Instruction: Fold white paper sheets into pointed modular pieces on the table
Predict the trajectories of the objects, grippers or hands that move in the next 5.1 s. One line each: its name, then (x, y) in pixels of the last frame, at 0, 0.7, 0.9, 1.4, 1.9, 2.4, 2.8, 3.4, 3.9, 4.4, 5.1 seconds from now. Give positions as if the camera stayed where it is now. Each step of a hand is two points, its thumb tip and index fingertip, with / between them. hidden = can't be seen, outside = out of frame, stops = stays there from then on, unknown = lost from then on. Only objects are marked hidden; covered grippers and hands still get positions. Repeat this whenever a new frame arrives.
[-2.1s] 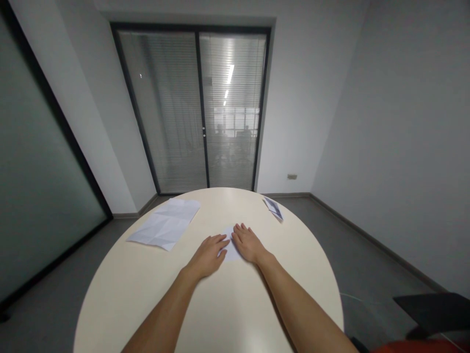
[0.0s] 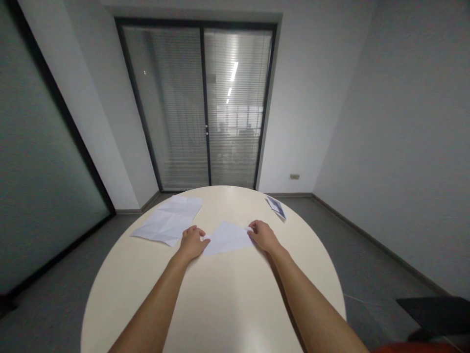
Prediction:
left hand: (206, 240)/(203, 236) (208, 240)/(208, 240) (209, 238)/(210, 239) (208, 241)/(212, 240) (216, 247)/(214, 243) (217, 245)/(215, 244) (217, 243)/(217, 242) (217, 245)/(217, 247) (215, 242)/(214, 246) (215, 239)/(213, 244) (212, 237)/(213, 236)
right hand: (250, 232)/(250, 228) (249, 232)/(245, 232) (250, 232)/(246, 232) (245, 239)/(248, 242) (233, 244)/(241, 234) (237, 246)/(240, 234) (239, 246)/(237, 236) (238, 245)/(235, 234) (238, 244)/(235, 234) (246, 237)/(239, 226) (246, 233)/(242, 226)

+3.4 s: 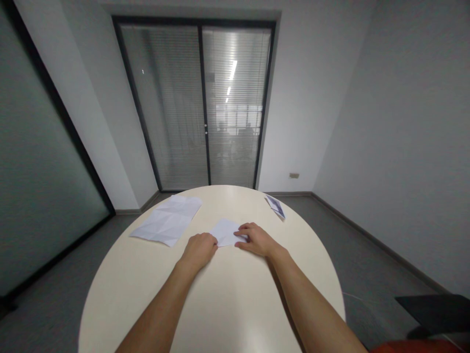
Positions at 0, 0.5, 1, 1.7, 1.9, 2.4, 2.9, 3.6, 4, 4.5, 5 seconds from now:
left hand: (216, 246)/(216, 248) (214, 242)/(213, 246) (214, 239)/(212, 245) (211, 238)/(212, 236) (209, 238)/(212, 233) (208, 239)/(212, 231) (211, 239)/(219, 237) (219, 241)/(220, 236) (222, 243)/(220, 234) (217, 244)/(223, 237) (225, 251)/(222, 240)
right hand: (237, 245)/(234, 234) (237, 244)/(234, 234) (245, 237)/(239, 226) (245, 233)/(241, 226) (246, 233)/(242, 225) (247, 232)/(244, 224) (232, 236)/(228, 231) (233, 239)/(233, 235) (233, 239)/(233, 242) (239, 237)/(234, 235) (236, 239)/(231, 235)

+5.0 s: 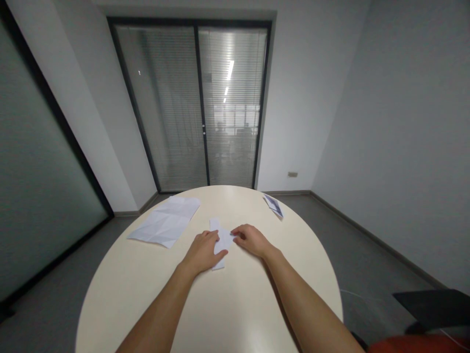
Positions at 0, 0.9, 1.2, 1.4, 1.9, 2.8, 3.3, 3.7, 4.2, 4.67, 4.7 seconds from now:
white folded paper sheet: (223, 241) (225, 241) (225, 241) (226, 239) (226, 238) (228, 236) (227, 232) stops
left hand: (225, 251)/(222, 240) (221, 252)/(224, 243) (222, 251)/(226, 242) (224, 252)/(226, 245) (220, 249)/(225, 246) (221, 239)/(224, 241) (216, 237)/(219, 235) (213, 235)/(214, 230) (208, 236)/(208, 229) stops
right hand: (236, 239)/(231, 235) (233, 247)/(228, 239) (232, 248)/(227, 240) (231, 247)/(228, 240) (230, 247)/(227, 244) (237, 237)/(234, 237) (238, 229)/(236, 230) (240, 230)/(235, 224) (244, 231)/(241, 221) stops

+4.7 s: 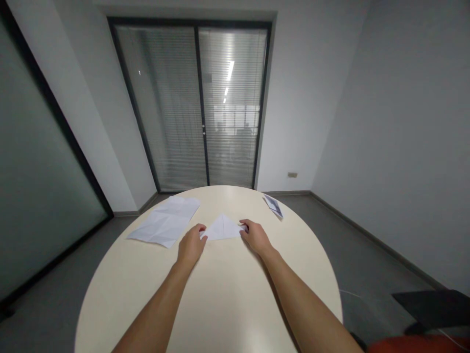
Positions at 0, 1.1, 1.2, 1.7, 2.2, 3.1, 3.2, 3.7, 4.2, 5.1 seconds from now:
left hand: (204, 237)/(205, 230) (204, 237)/(207, 237) (204, 237)/(206, 237) (207, 240)/(206, 238) (208, 238)/(207, 239) (208, 235)/(207, 237) (208, 235)/(207, 237) (207, 233)/(207, 233) (209, 233)/(211, 230) (210, 235)/(210, 222)
right hand: (243, 232)/(240, 222) (242, 231)/(241, 233) (242, 231)/(241, 234) (237, 236)/(241, 239) (236, 235)/(241, 238) (239, 237)/(239, 236) (240, 236)/(239, 236) (244, 228)/(237, 224) (243, 222)/(235, 218) (226, 232)/(220, 230)

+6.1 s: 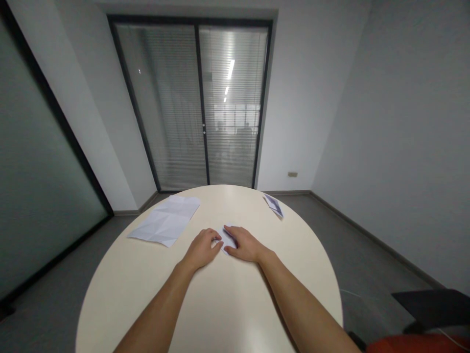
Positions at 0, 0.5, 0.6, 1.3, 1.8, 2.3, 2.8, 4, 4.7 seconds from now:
left hand: (221, 242)/(222, 240) (221, 245)/(224, 239) (221, 246)/(224, 239) (221, 244)/(226, 238) (221, 244)/(225, 243) (224, 253)/(225, 248) (224, 249)/(224, 249) (218, 240)/(220, 241) (214, 238)/(218, 232)
right hand: (227, 250)/(223, 227) (227, 246)/(224, 230) (230, 241)/(226, 229) (235, 234)/(231, 232) (234, 236)/(229, 235) (234, 242)/(230, 242) (231, 251)/(228, 247) (233, 236)/(233, 239) (236, 233)/(230, 234)

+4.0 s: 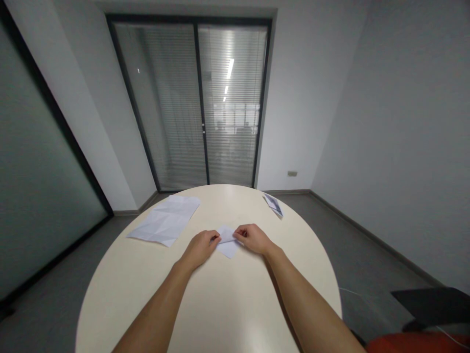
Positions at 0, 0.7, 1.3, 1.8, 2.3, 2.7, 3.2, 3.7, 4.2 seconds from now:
white folded paper sheet: (228, 242) (227, 242) (226, 243) (229, 244) (227, 244) (223, 242) (223, 241) (221, 239) (220, 235)
left hand: (220, 239)/(222, 241) (216, 237)/(219, 231) (214, 238)/(220, 233) (219, 241)/(225, 238) (222, 242)/(226, 238) (226, 246)/(223, 239) (224, 249)/(226, 237) stops
right hand: (234, 235)/(234, 238) (237, 232)/(231, 233) (235, 237)/(226, 236) (242, 237)/(235, 239) (240, 239)/(229, 238) (238, 243)/(227, 246) (239, 238)/(229, 230) (233, 239)/(229, 231) (233, 241)/(228, 238)

